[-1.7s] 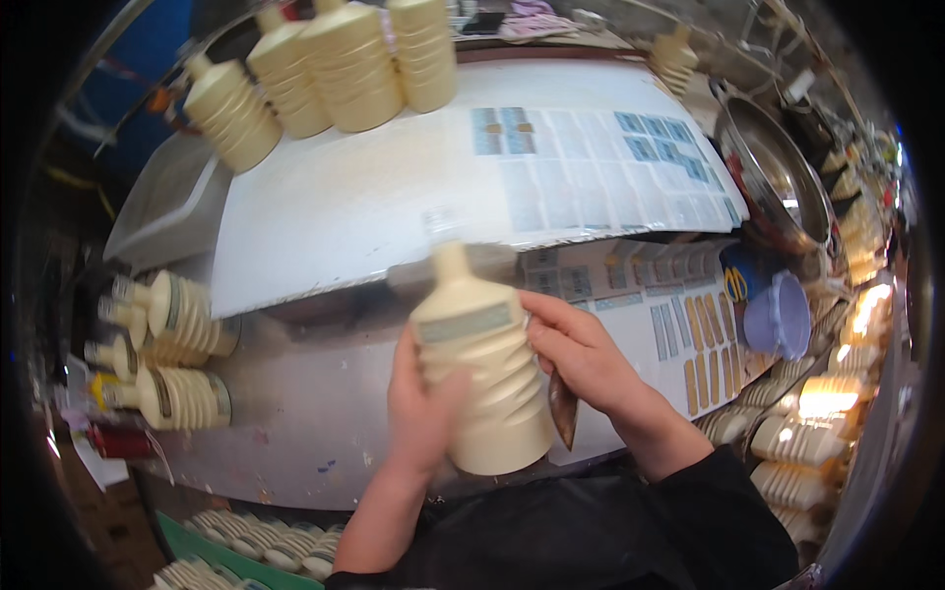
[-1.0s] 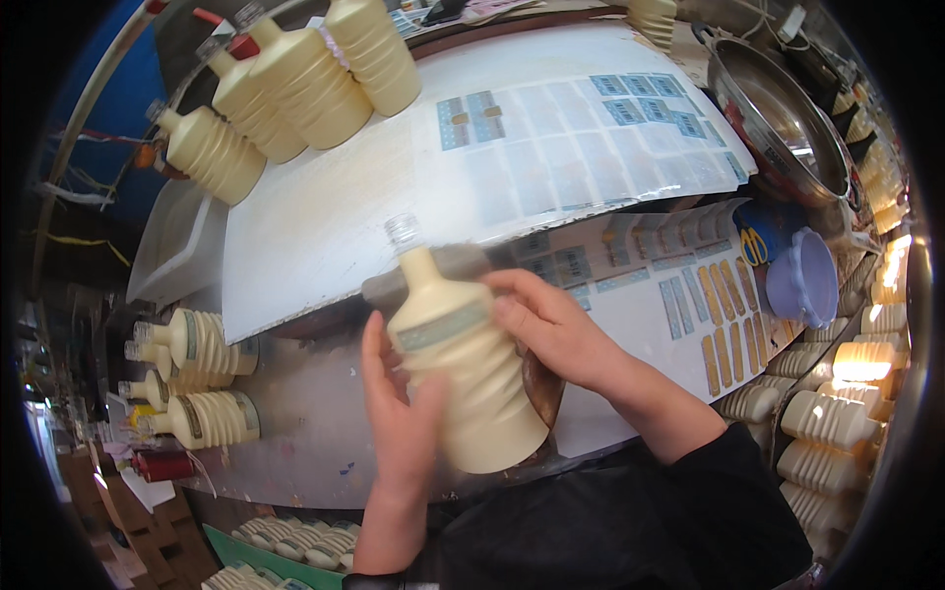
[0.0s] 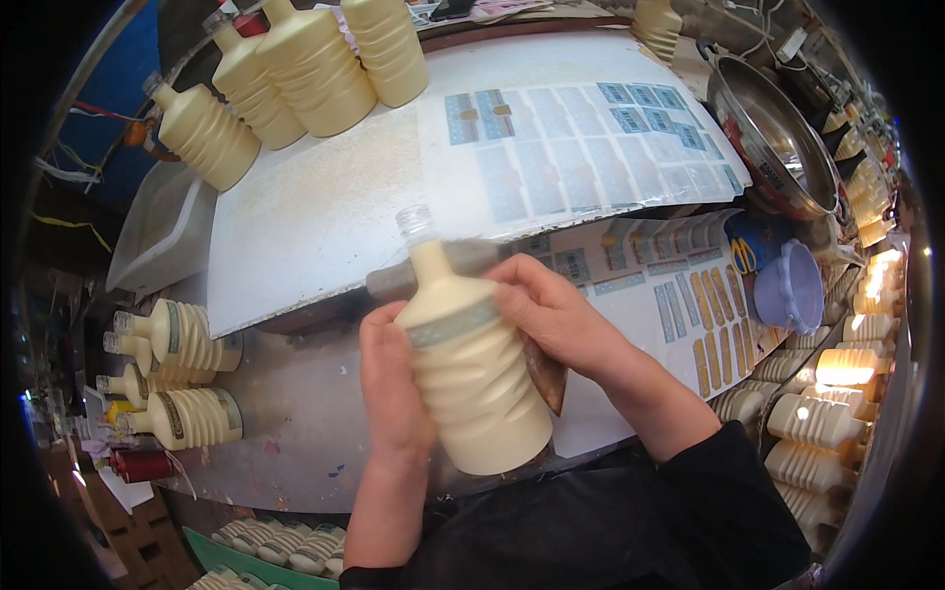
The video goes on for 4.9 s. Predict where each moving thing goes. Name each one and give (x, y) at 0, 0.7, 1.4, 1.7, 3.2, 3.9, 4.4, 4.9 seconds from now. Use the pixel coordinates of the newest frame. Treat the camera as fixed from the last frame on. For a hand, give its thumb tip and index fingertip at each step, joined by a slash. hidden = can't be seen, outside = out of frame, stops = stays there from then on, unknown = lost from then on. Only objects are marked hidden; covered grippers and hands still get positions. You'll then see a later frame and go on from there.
cream ribbed bottle: (470, 372) (473, 370) (476, 368) (471, 371) (488, 406) (480, 373) (479, 369) (474, 365)
brown flat scraper: (546, 379) (543, 379) (544, 369) (536, 269) (398, 256) (470, 259) (495, 252) (493, 251)
left hand: (398, 324)/(405, 307) (407, 319)/(407, 308) (412, 312)/(414, 301) (368, 324)/(407, 301) (513, 366)/(427, 303) (497, 357)/(407, 304) (414, 319)/(425, 295) (484, 380)/(441, 329)
right hand: (487, 290)/(485, 289) (485, 301)/(485, 290) (490, 286)/(487, 283) (546, 237)/(521, 223) (422, 293)/(400, 241) (490, 259)/(477, 209) (514, 249)/(508, 207) (512, 245)/(502, 207)

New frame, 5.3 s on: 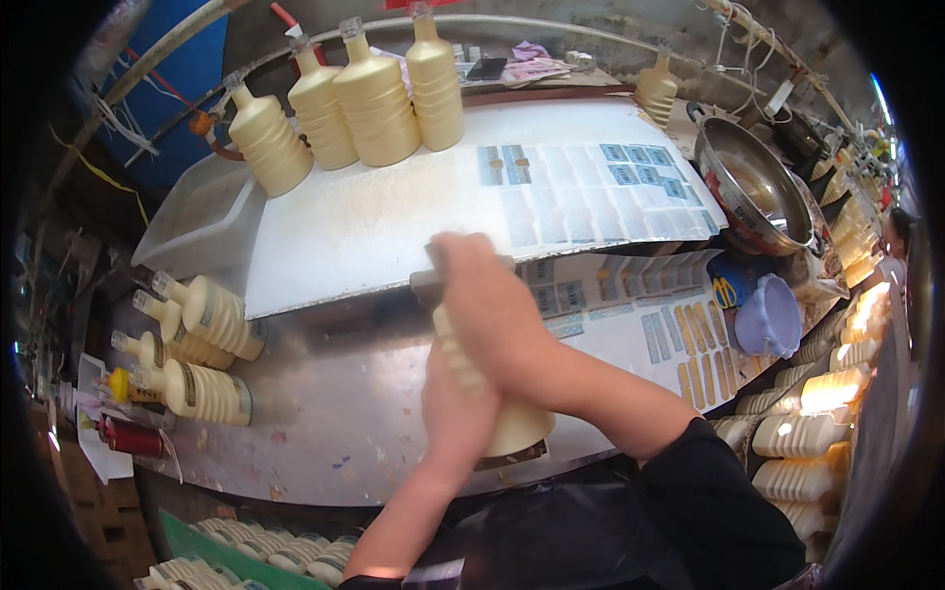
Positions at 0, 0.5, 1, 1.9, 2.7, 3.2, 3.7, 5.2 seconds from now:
cream ribbed bottle: (490, 383) (484, 357) (487, 360) (477, 365) (483, 353) stops
brown flat scraper: (440, 258) (478, 262) (506, 268) (628, 297) (595, 397) (559, 475) (549, 463) (552, 463)
blue barcode label: hidden hidden hidden (599, 217) (499, 426) (498, 419) stops
left hand: (507, 359)/(449, 331) (519, 386)/(446, 323) (505, 388)/(432, 320) (497, 416)/(422, 361) (467, 423)/(437, 382) (472, 416)/(431, 377) (487, 417)/(434, 378) (481, 420)/(435, 378)
right hand: (443, 260)/(447, 250) (491, 273)/(488, 235) (520, 272)/(518, 236) (612, 247)/(612, 237) (530, 448)/(512, 430) (530, 429)/(542, 383) (513, 413)/(524, 367) (515, 411)/(518, 372)

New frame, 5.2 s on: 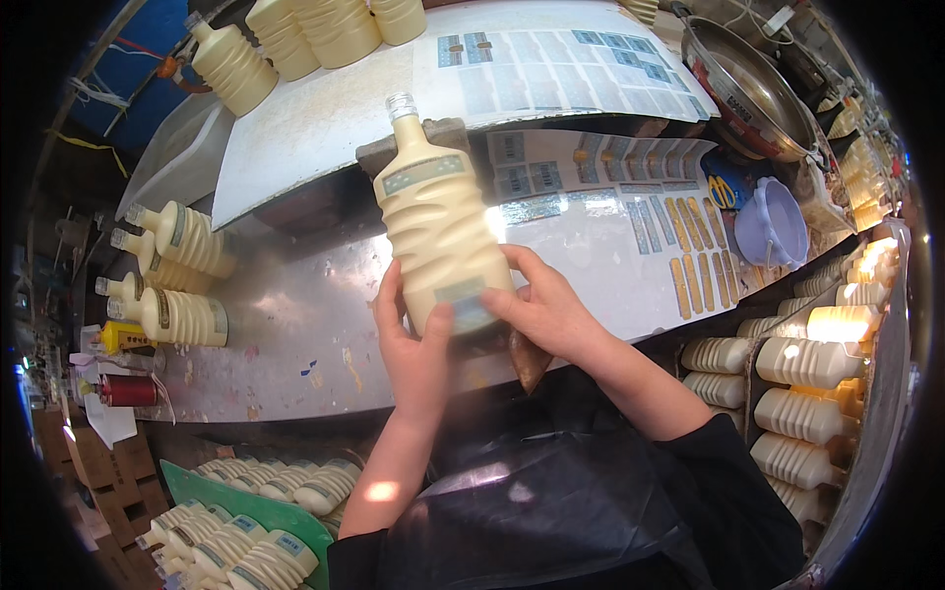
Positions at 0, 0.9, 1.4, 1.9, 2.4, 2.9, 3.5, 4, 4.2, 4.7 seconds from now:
brown flat scraper: (529, 360) (526, 360) (533, 273) (512, 297) (489, 322) (500, 302) (466, 310) (492, 315) (517, 304) (517, 300)
left hand: (445, 305)/(397, 263) (456, 312)/(398, 264) (463, 317)/(396, 266) (387, 305)/(395, 270) (444, 294)/(396, 264) (437, 291)/(405, 262) (399, 289)/(408, 264) (453, 292)/(394, 253) (448, 292)/(398, 256) (457, 288)/(389, 258)
right hand: (483, 295)/(490, 257) (479, 300)/(492, 256) (527, 239)/(512, 231) (465, 373)/(442, 361) (498, 304)/(509, 279) (504, 328)/(491, 318) (453, 361)/(442, 343) (500, 294)/(507, 274) (525, 283)/(533, 265) (523, 278)/(527, 260)

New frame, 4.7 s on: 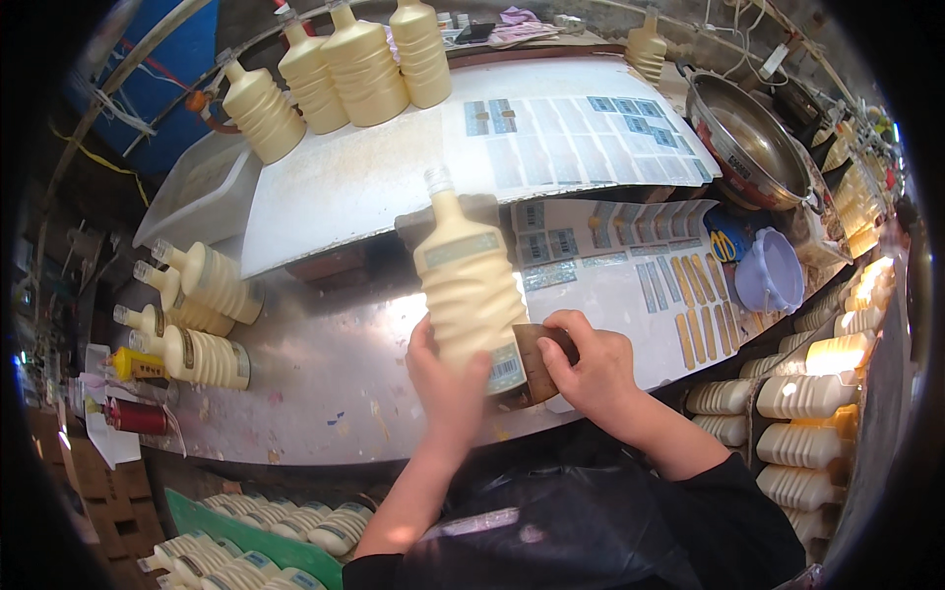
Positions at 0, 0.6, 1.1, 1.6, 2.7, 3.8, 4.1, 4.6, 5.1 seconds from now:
cream ribbed bottle: (470, 298) (476, 310) (474, 304) (465, 340) (228, 375) hidden hidden (233, 339) (233, 339)
brown flat scraper: (540, 361) (518, 260) (519, 260) (554, 291) (588, 286) (611, 260) (609, 259) (567, 315) (554, 391)
blue barcode label: (502, 369) (502, 389) (496, 383) (521, 394) hidden hidden hidden hidden (274, 334)
cream ribbed bottle: (263, 114) (263, 114) (263, 114) (263, 114) (263, 114) (262, 114) (258, 135) (343, 215) (483, 305)
left hand: (484, 350)/(419, 319) (427, 257)/(425, 250) (441, 190)/(425, 176) (423, 262)/(392, 246) (178, 334)/(162, 323) (274, 111)/(241, 110) (265, 129)/(245, 128) (329, 216)/(322, 185) (484, 301)/(443, 266)
right hand: (545, 342)/(550, 326) (520, 233)/(523, 223) (525, 236)/(525, 225) (556, 262)/(553, 251) (594, 262)/(589, 255) (616, 236)/(611, 229) (613, 230)/(601, 226) (535, 273)/(522, 282) (528, 334)/(527, 310)

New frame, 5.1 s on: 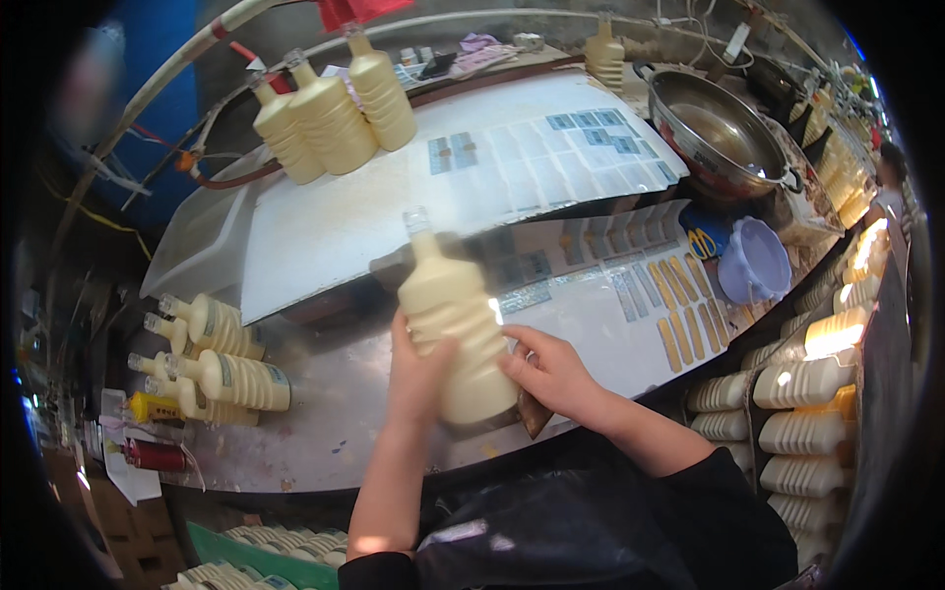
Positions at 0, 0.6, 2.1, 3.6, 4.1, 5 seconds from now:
brown flat scraper: (533, 409) (628, 388) hidden (507, 333) (498, 339) (494, 340)
narrow label strip: hidden (634, 327) (627, 363) (435, 296) (433, 296) (426, 298)
left hand: (455, 332)/(418, 302) (436, 351)/(386, 319) (438, 352)/(396, 317) (408, 298)/(400, 292) (397, 294)/(397, 293) (399, 298)/(391, 286)
right hand: (502, 358)/(501, 334) (630, 342)/(633, 321) (656, 388)/(653, 371) (461, 287)/(471, 295) (456, 287)/(469, 293) (450, 282)/(462, 278)

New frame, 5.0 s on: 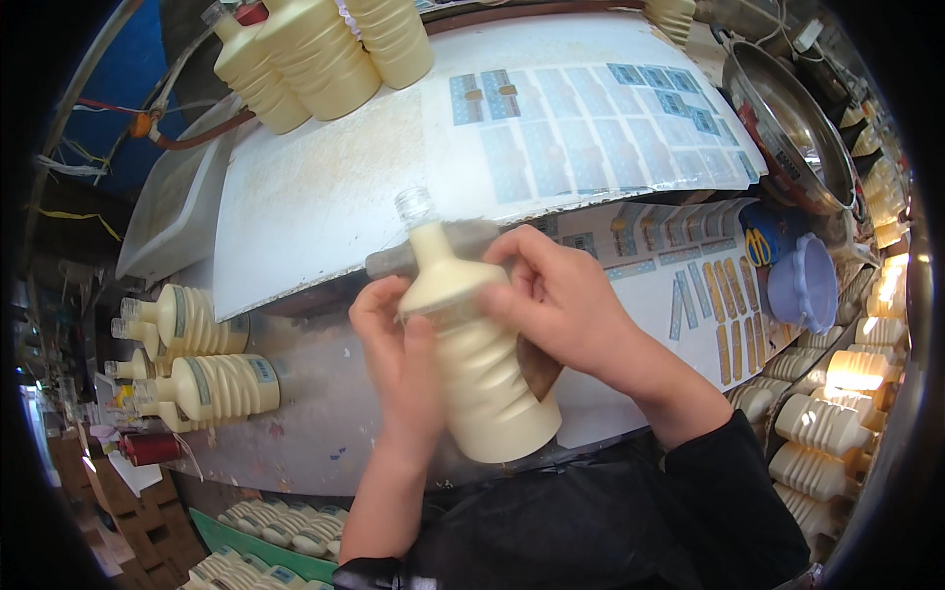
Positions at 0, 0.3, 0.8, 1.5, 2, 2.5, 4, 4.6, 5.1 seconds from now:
left hand: (415, 306)/(401, 281) (441, 307)/(414, 280) (433, 302)/(415, 280) (443, 304)/(413, 281) (446, 304)/(413, 280) (436, 301)/(416, 277) (444, 302)/(414, 278) (440, 295)/(414, 276) (437, 295)/(416, 275)
right hand: (487, 288)/(499, 274) (486, 290)/(489, 273) (470, 298)/(491, 265) (479, 288)/(480, 268) (481, 286)/(478, 268) (492, 284)/(471, 271) (490, 272)/(474, 264) (479, 286)/(476, 267) (474, 292)/(473, 269)

